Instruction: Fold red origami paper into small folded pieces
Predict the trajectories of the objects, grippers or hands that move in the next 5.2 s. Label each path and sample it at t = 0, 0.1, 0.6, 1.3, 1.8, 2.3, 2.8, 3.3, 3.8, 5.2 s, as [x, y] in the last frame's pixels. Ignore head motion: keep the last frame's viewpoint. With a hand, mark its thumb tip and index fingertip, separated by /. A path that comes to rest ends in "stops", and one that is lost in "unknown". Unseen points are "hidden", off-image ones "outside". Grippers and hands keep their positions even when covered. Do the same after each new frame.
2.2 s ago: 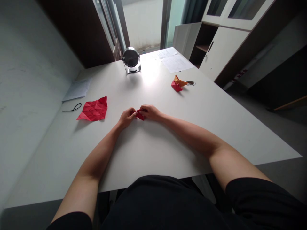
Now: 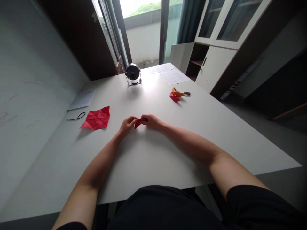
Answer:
left hand: [137, 120]/[138, 120] [137, 120]/[138, 122] [136, 119]/[138, 122] [136, 120]/[138, 123] [137, 120]/[138, 124] [138, 121]/[138, 123] [136, 120]/[137, 122] [138, 122]/[136, 122] [136, 120]/[135, 121] [132, 117]/[132, 117]

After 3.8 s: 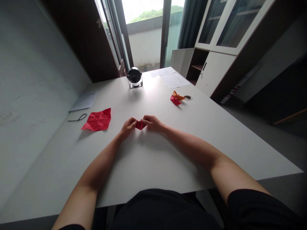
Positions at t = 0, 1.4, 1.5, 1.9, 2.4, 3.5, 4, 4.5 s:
small folded red origami paper: [140, 125] [137, 120] [137, 121] [138, 122] [138, 121] [134, 117] [137, 118] [137, 118]
left hand: [137, 122]/[136, 123] [133, 119]/[133, 119] [137, 122]/[136, 121] [138, 122]/[138, 124] [138, 123]/[136, 129] [128, 117]/[129, 122] [131, 119]/[132, 124] [131, 119]/[132, 124]

